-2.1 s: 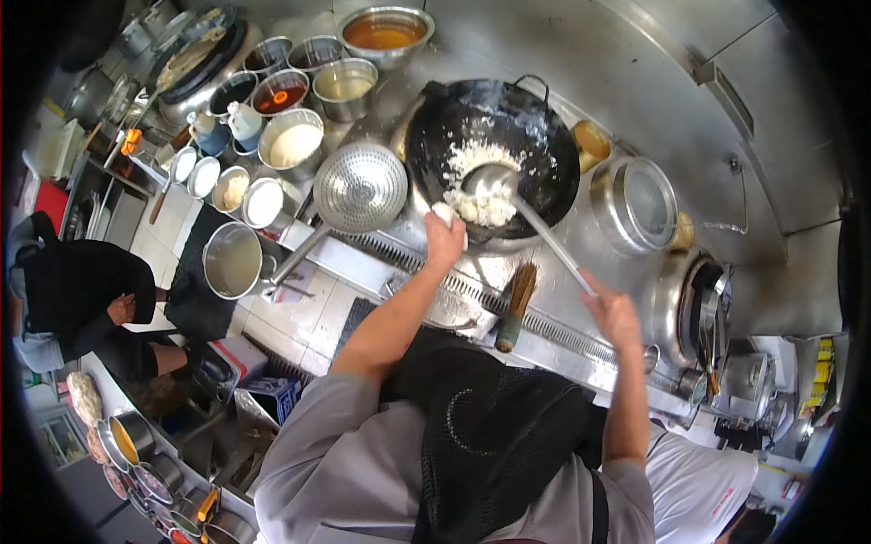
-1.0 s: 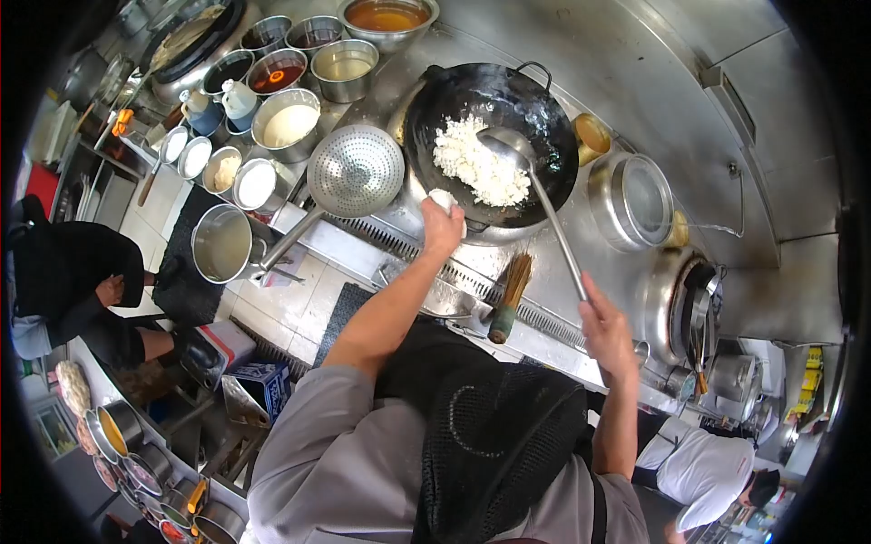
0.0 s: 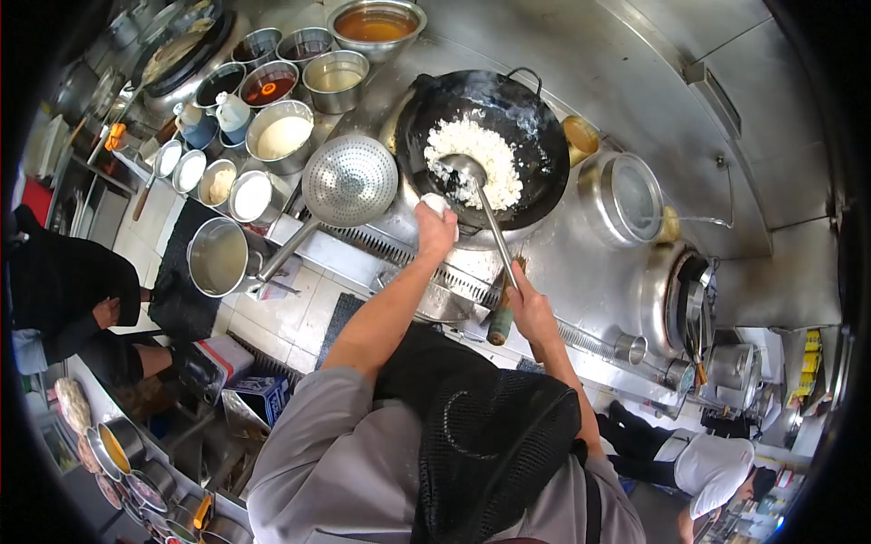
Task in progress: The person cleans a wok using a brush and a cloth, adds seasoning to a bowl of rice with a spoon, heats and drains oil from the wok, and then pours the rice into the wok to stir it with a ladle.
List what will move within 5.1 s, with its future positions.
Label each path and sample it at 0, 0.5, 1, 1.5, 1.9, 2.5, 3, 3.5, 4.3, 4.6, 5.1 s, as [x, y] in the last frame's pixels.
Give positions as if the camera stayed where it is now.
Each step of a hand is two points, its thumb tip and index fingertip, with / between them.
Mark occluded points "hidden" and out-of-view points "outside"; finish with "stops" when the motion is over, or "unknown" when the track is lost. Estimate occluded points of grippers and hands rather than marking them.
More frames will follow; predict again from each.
long metal ladle: [485, 205] [498, 200] [511, 189] [504, 185] [493, 203] [494, 205] [532, 201] [537, 224] [529, 176] [540, 163] [498, 152]
white rice: [475, 159] [474, 162] [469, 164] [471, 165] [473, 164] [479, 160] [477, 163] [475, 154] [464, 138] [469, 135] [452, 149]
right hand: [518, 286]/[522, 259] [525, 278]/[530, 252] [534, 286]/[539, 262] [522, 289]/[529, 262] [518, 297]/[523, 275] [521, 282]/[525, 259] [554, 297]/[558, 276] [598, 316]/[596, 290] [565, 250]/[566, 225] [529, 232]/[540, 214] [509, 217]/[515, 199]

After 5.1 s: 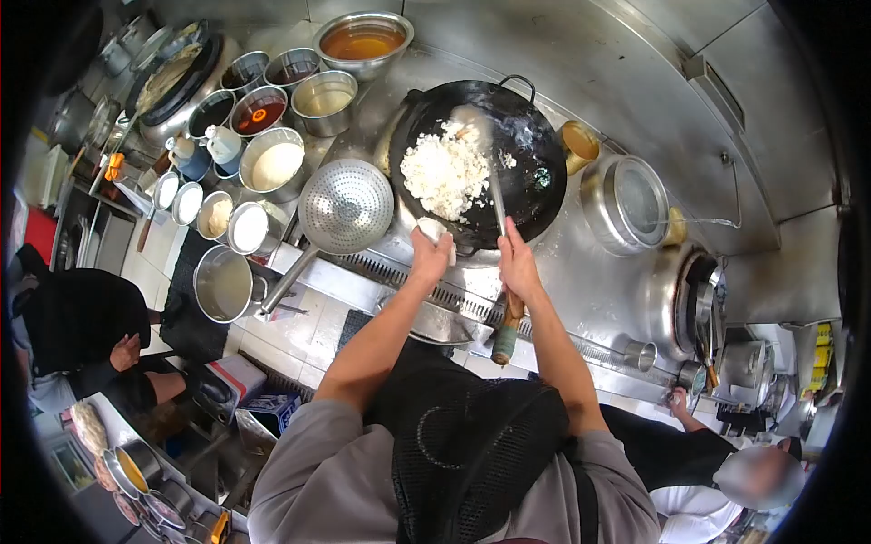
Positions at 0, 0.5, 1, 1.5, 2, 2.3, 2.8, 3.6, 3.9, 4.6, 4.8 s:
long metal ladle: [493, 170] [471, 218] [493, 206] [476, 240] [495, 227] [483, 228] [488, 223] [487, 224] [487, 236] [554, 247] [525, 194]
white rice: [445, 170] [450, 182] [453, 186] [458, 170] [464, 172] [463, 170] [462, 172] [463, 172] [464, 171] [462, 171] [456, 167]
left hand: [448, 231]/[425, 221] [445, 236]/[426, 224] [448, 235]/[425, 225] [448, 235]/[423, 224] [450, 235]/[426, 224] [449, 235]/[425, 224] [447, 234]/[422, 222] [449, 235]/[424, 225] [449, 234]/[425, 224] [446, 235]/[432, 227] [453, 233]/[449, 231]
right hand: [507, 238]/[513, 218] [510, 301]/[512, 273] [522, 310]/[525, 282] [520, 320]/[523, 292] [522, 313]/[526, 286] [512, 304]/[517, 277] [517, 297]/[521, 272] [517, 305]/[522, 279] [515, 317]/[519, 294] [601, 309]/[598, 281] [561, 269]/[564, 242]

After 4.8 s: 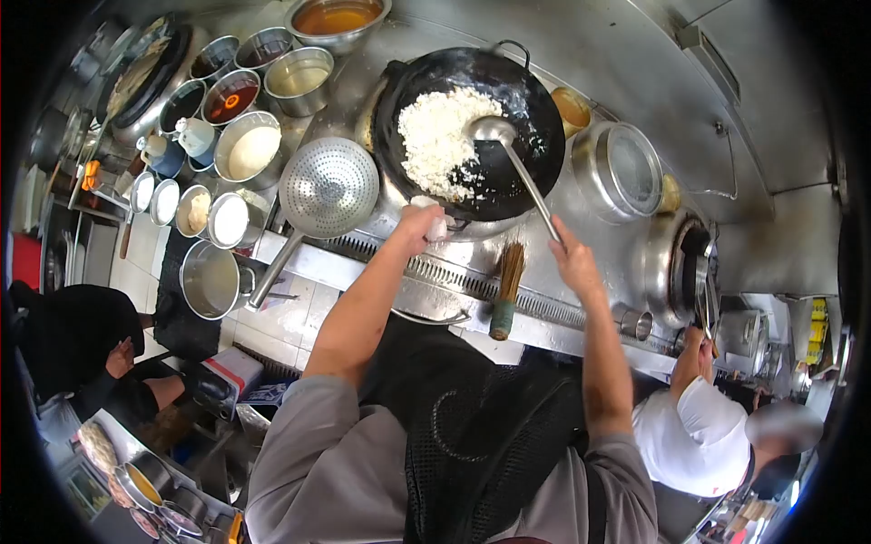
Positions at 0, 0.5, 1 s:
long metal ladle: [519, 165] [489, 154] [471, 180]
white rice: [444, 139] [433, 144] [431, 162]
left hand: [444, 208]/[439, 206] [437, 213]/[422, 208] [437, 212]/[421, 206]
right hand: [558, 242]/[560, 214] [512, 232]/[511, 214] [525, 252]/[523, 224]

